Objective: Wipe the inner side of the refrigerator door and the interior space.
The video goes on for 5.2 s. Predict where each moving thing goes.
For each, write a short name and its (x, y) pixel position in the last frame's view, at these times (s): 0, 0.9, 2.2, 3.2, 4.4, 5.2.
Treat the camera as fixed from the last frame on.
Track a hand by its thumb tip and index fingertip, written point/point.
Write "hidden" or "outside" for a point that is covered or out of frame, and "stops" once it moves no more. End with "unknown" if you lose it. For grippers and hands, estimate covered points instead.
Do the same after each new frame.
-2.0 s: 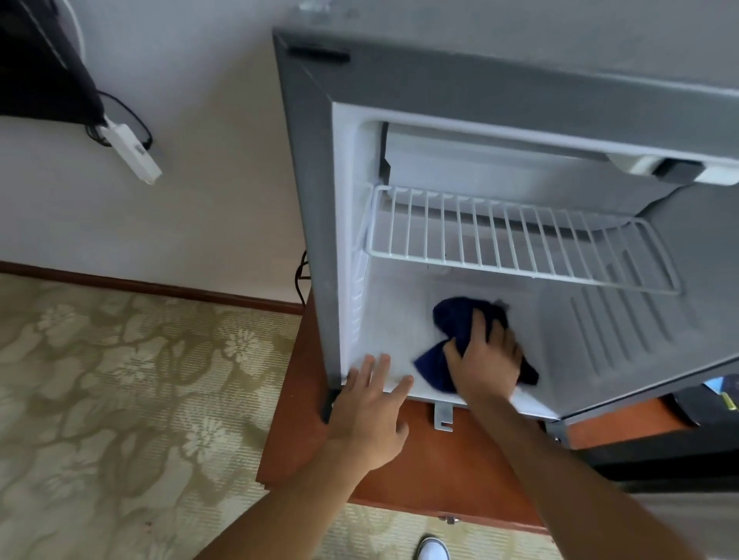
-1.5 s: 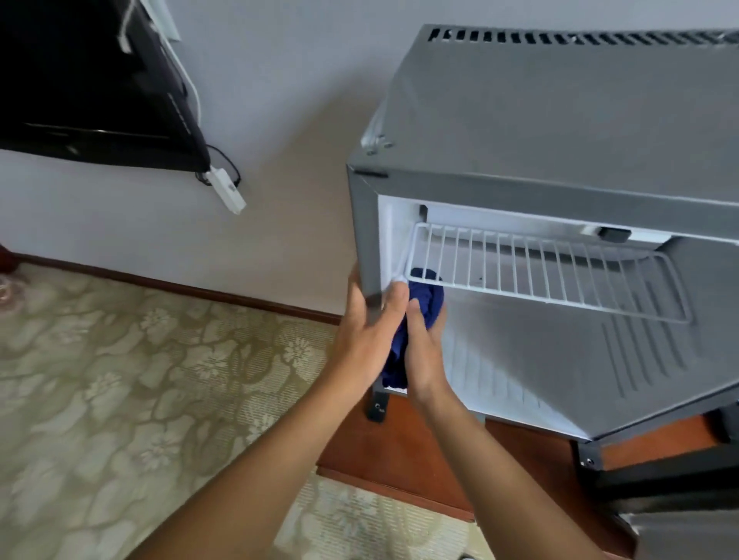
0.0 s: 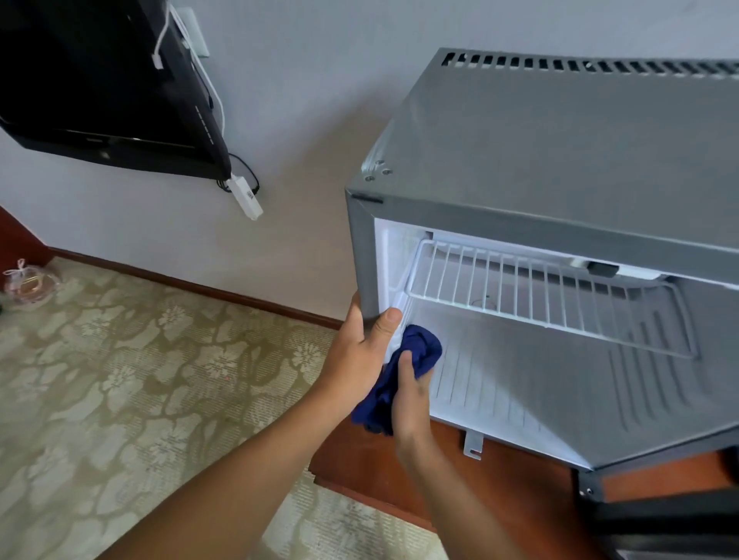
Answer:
blue cleaning cloth: (395, 372) (465, 323) (441, 307) (604, 295) (666, 290) (590, 293)
left hand: (400, 305)/(382, 286) (387, 203)/(399, 200) (365, 157)/(402, 171) (395, 260)/(376, 217) (462, 340)/(460, 272) (455, 345)/(460, 277)
right hand: (406, 350)/(402, 348) (487, 282)/(483, 264) (435, 272)/(451, 261) (641, 334)/(662, 300) (543, 262)/(563, 263) (629, 256)/(635, 255)

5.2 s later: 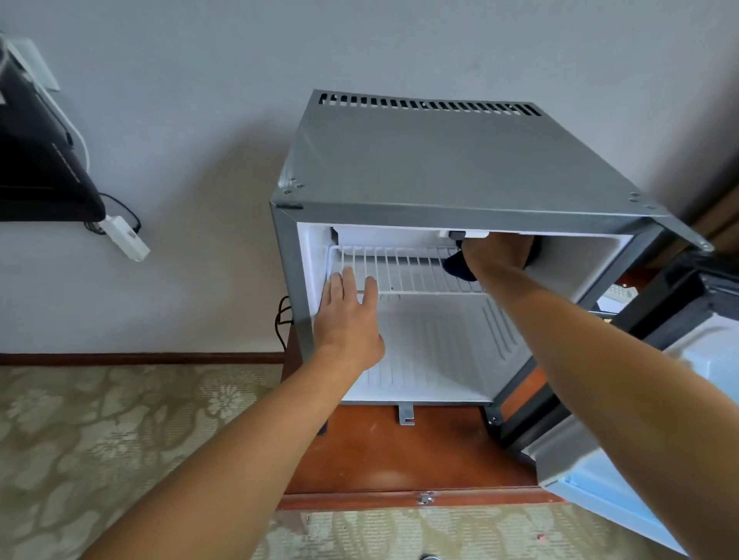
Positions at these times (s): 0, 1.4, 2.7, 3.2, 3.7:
blue cleaning cloth: (460, 264) hidden hidden hidden (497, 278)

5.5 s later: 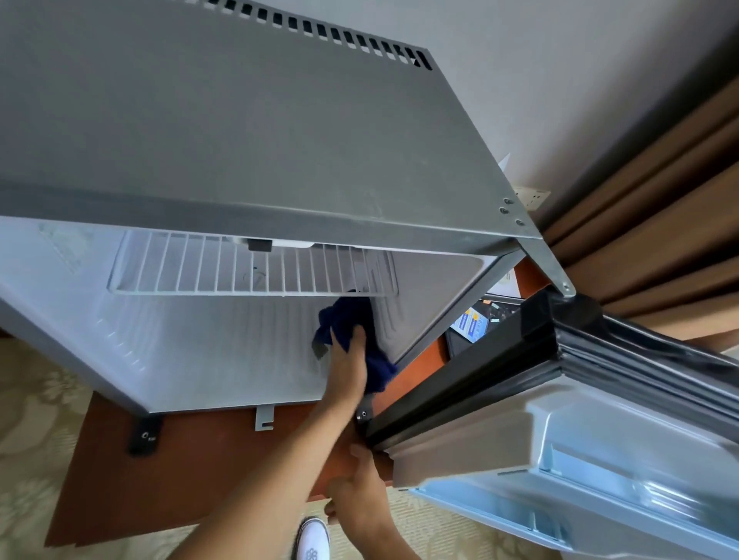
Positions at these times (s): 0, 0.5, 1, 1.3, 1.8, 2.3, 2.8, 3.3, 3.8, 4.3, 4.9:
blue cleaning cloth: (352, 333) (358, 387) (447, 313) (377, 378) (397, 367) (372, 401) (411, 407) outside outside outside (454, 371)
gray mini refrigerator door: (572, 445) (572, 445) (625, 485) (619, 507) (632, 499) (648, 527) outside outside outside outside outside
left hand: (361, 324)/(363, 321) (372, 397)/(352, 371) (484, 355)/(493, 308) (393, 385)/(393, 369) (423, 365)/(429, 361) (406, 414)/(386, 398) (454, 409)/(420, 395) outside outside outside outside
right hand: (265, 484)/(280, 433) (395, 530)/(369, 522) (684, 330)/(676, 371) (688, 347)/(684, 375) (682, 341)/(673, 361) (679, 337)/(665, 353) (669, 321)/(654, 317) outside outside outside (502, 362)/(475, 338)

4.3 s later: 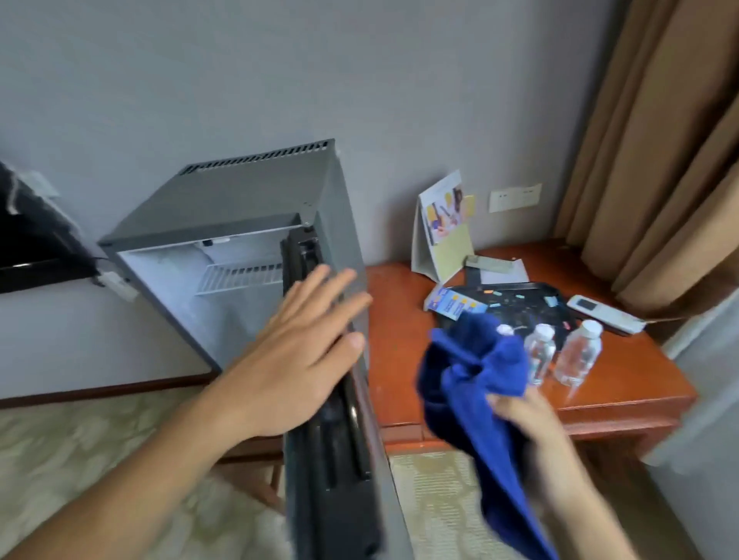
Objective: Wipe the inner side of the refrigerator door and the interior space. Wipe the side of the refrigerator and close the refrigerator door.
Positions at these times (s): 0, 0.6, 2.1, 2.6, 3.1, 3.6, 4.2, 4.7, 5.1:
blue cleaning cloth: (479, 398) (329, 299) (267, 325) (304, 489) (380, 382) (390, 373) stops
gray mini refrigerator door: (335, 433) (239, 438) (136, 521) (115, 481) (207, 348) (239, 305) (204, 327) (209, 322) (191, 316)
left hand: (358, 334)/(375, 293) (219, 355)/(232, 303) (119, 431)/(158, 371) (87, 416)/(127, 359) (74, 351)/(113, 312) (145, 279)/(147, 256) (184, 332)/(160, 293) (169, 295)/(136, 252) (141, 280)/(129, 247)
right hand: (477, 396)/(466, 383) (327, 278)/(345, 279) (255, 337)/(272, 333) (299, 456)/(304, 466) (363, 380)/(380, 359) (367, 263)/(379, 248) (281, 276)/(287, 229) (290, 276)/(287, 232) (267, 250)/(294, 231)

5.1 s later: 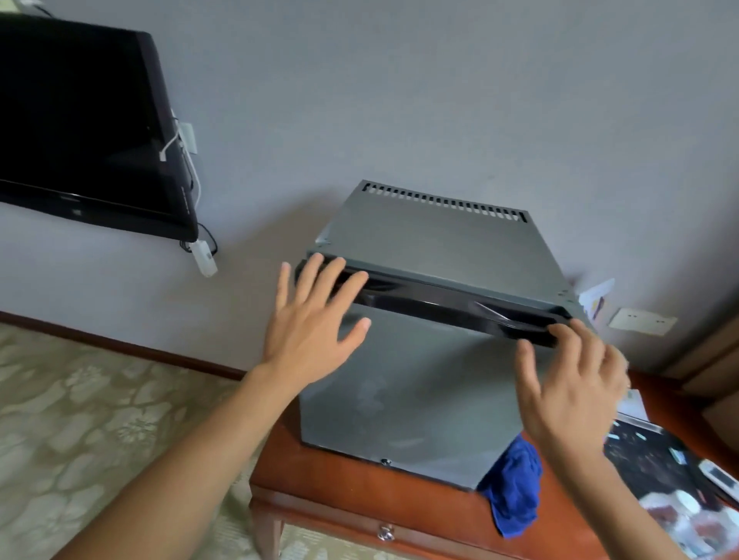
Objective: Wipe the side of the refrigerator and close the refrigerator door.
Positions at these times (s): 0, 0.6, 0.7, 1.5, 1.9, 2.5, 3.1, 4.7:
blue cleaning cloth: (515, 485) (515, 485) (515, 485) (517, 495) (489, 492) (280, 402) (233, 323) hidden
gray mini refrigerator door: (421, 387) (394, 369) (393, 366) (419, 357) (410, 354) (361, 349) (330, 335) (330, 335)
left hand: (364, 317)/(356, 273) (335, 328)/(345, 282) (328, 308)/(342, 283) (345, 304)/(351, 279) (339, 305)/(352, 275) (292, 298)/(322, 283) (227, 288)/(238, 303) unknown
right hand: (533, 343)/(563, 330) (380, 302)/(419, 293) (383, 305)/(414, 295) (471, 497)/(495, 512) (485, 480)/(497, 491) (274, 386)/(287, 402) (207, 298)/(243, 274) (336, 214)/(362, 209)

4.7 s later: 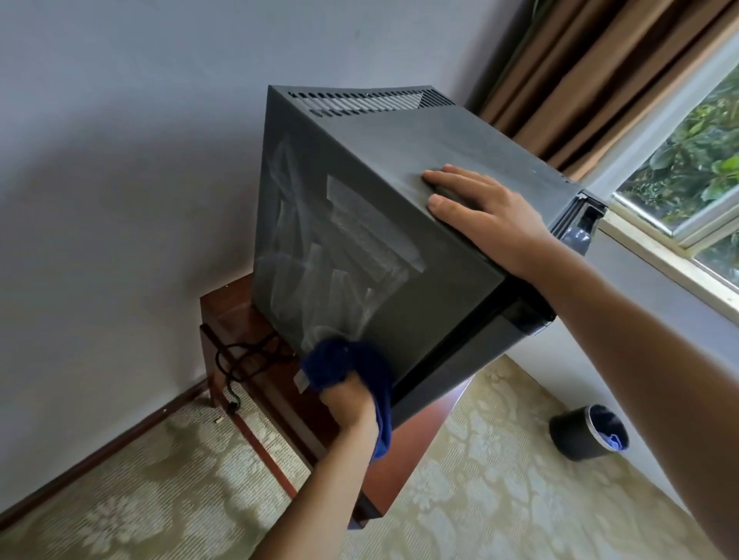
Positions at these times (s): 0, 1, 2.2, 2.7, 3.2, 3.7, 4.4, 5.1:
blue cleaning cloth: hidden (314, 386) (297, 359) (380, 207) (285, 330) (293, 309) (267, 120) (257, 188)

